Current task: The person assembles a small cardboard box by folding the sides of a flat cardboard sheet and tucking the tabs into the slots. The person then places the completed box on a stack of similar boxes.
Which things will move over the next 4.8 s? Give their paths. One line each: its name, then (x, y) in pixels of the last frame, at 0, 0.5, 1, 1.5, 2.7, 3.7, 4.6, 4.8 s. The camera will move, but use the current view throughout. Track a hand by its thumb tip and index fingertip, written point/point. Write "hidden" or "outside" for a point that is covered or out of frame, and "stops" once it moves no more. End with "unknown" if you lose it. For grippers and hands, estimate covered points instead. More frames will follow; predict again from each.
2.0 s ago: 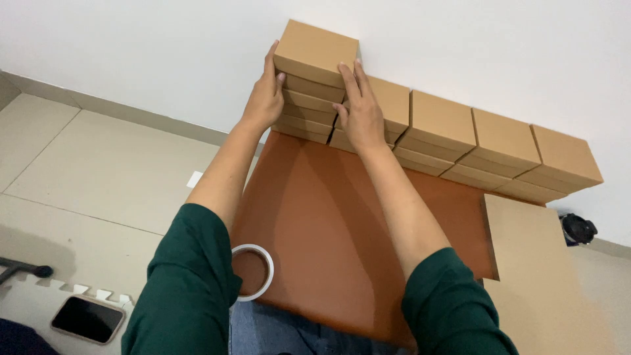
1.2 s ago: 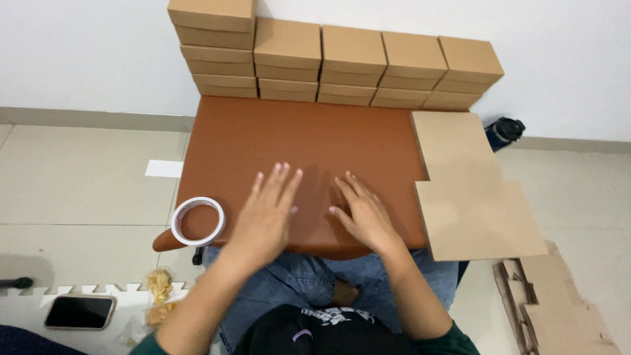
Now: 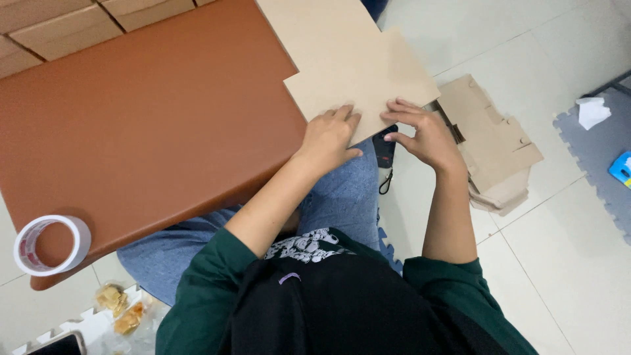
die-cut cardboard sheet: (345, 59) (341, 51) (333, 42) (195, 129) (190, 124) (191, 125) (204, 149) (208, 135)
left hand: (358, 154)/(358, 116) (343, 124)/(350, 121) (334, 93)/(339, 74) (169, 231)/(178, 212) (156, 193)/(147, 170) (188, 224)/(163, 177) (146, 224)/(145, 222) (125, 181)/(125, 196)
right hand: (385, 139)/(381, 117) (391, 116)/(382, 100) (402, 73)/(385, 54) (253, 178)/(235, 174) (219, 209)/(214, 166) (242, 193)/(222, 144) (264, 167)/(259, 168) (245, 124)/(248, 101)

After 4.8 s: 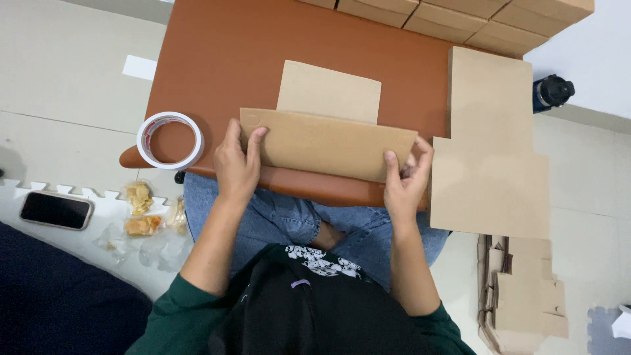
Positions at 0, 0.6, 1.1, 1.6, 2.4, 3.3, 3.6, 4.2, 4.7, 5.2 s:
die-cut cardboard sheet: (326, 128) (324, 125) (322, 123) (322, 126) (323, 156) (317, 158) (317, 159) (316, 157) (317, 159) (320, 150)
left hand: (261, 131)/(249, 142) (271, 126)/(257, 96) (325, 145)/(324, 116) (287, 134)/(274, 104) (334, 154)/(336, 126) (334, 151)/(360, 122) (334, 149)/(351, 120) (330, 141)/(339, 89) (330, 140)/(340, 90) (324, 186)/(346, 161)
right hand: (389, 154)/(409, 140) (375, 145)/(390, 121) (330, 150)/(329, 119) (351, 156)/(364, 125) (366, 161)/(387, 150) (370, 163)/(362, 144) (365, 191)/(368, 170) (337, 114)/(335, 95) (376, 200)/(376, 177) (381, 164)/(384, 156)

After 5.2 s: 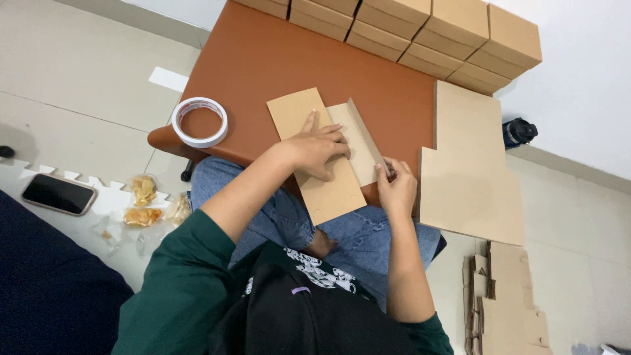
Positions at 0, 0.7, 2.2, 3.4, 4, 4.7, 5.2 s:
die-cut cardboard sheet: (325, 150) (345, 145) (312, 152) (331, 129) (343, 107) (344, 115) (347, 114)
left hand: (327, 179)/(347, 160) (284, 163)/(296, 165) (310, 144)/(307, 121) (275, 124)/(287, 97) (320, 160)/(325, 130) (348, 195)/(349, 176) (340, 190)/(348, 143)
right hand: (377, 166)/(380, 159) (389, 156)/(437, 141) (334, 134)/(335, 119) (386, 144)/(382, 152) (360, 174)/(371, 139) (382, 196)/(380, 185) (359, 186)/(356, 173)

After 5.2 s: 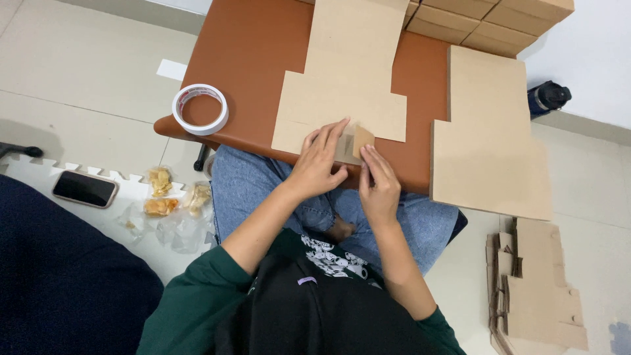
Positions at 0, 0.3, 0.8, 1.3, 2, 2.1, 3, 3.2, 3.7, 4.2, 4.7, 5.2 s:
die-cut cardboard sheet: (347, 87) (349, 85) (346, 83) (342, 79) (343, 78) (344, 79) (348, 71) (352, 68) stops
left hand: (344, 169)/(349, 119) (351, 162)/(355, 141) (360, 143)/(354, 136) (365, 138)/(361, 92) (365, 143)/(360, 114) (365, 143)/(359, 114) (310, 156)/(281, 124) (311, 152)/(294, 122) (327, 164)/(334, 131) (319, 149)/(324, 138) (325, 128)/(287, 94) (322, 136)/(333, 108)
right hand: (364, 163)/(360, 150) (357, 168)/(355, 152) (370, 141)/(406, 129) (366, 139)/(395, 106) (379, 116)/(369, 89) (375, 107)/(370, 80) (339, 150)/(346, 122) (335, 153)/(345, 121) (327, 168)/(337, 123) (329, 163)/(334, 126) (327, 159)/(332, 127) (332, 152)/(343, 117)

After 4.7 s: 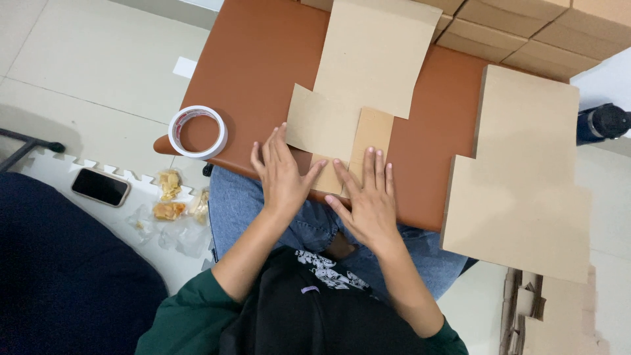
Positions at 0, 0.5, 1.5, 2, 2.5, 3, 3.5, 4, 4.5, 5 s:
die-cut cardboard sheet: (360, 102) (363, 99) (350, 118) (356, 127) (352, 132) stops
left hand: (325, 164)/(285, 126) (322, 170)/(336, 141) (355, 157)/(357, 121) (360, 174)/(364, 146) (364, 174)/(364, 145) (361, 157)/(364, 148) (339, 138)/(315, 101) (345, 138)/(340, 105) (359, 122)/(344, 91) (374, 135)/(384, 106)
right hand: (324, 198)/(334, 162) (330, 191)/(346, 152) (312, 223)/(335, 178) (381, 151)/(406, 143) (376, 149)/(395, 133) (384, 131)/(379, 124) (361, 139)/(363, 119) (361, 138)/(361, 118) (392, 117)/(417, 100) (391, 113)/(411, 101)

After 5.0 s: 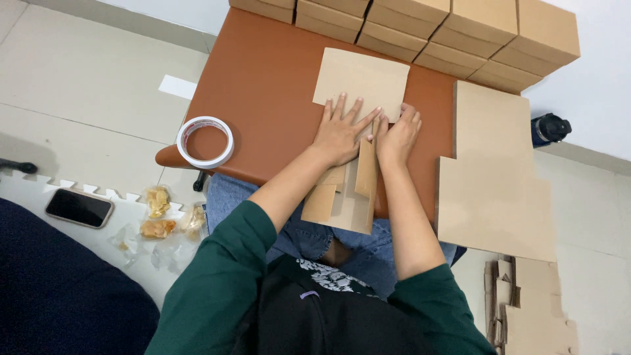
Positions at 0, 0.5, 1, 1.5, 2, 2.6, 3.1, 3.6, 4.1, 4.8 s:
left hand: (372, 137)/(380, 111) (381, 103)/(391, 90) (381, 89)/(392, 80) (378, 92)/(386, 76) (354, 66)/(362, 43) (334, 103)/(321, 77) (354, 101)/(345, 80) (340, 65)/(323, 37) (340, 61)/(343, 51) (300, 81)/(349, 56)
right hand: (383, 119)/(401, 107) (385, 120)/(398, 97) (370, 114)/(376, 98) (377, 92)/(382, 85) (367, 123)/(381, 107) (362, 119)/(374, 104) (361, 110)/(370, 95) (388, 80)/(410, 74) (389, 78)/(392, 61) (401, 83)/(411, 73)

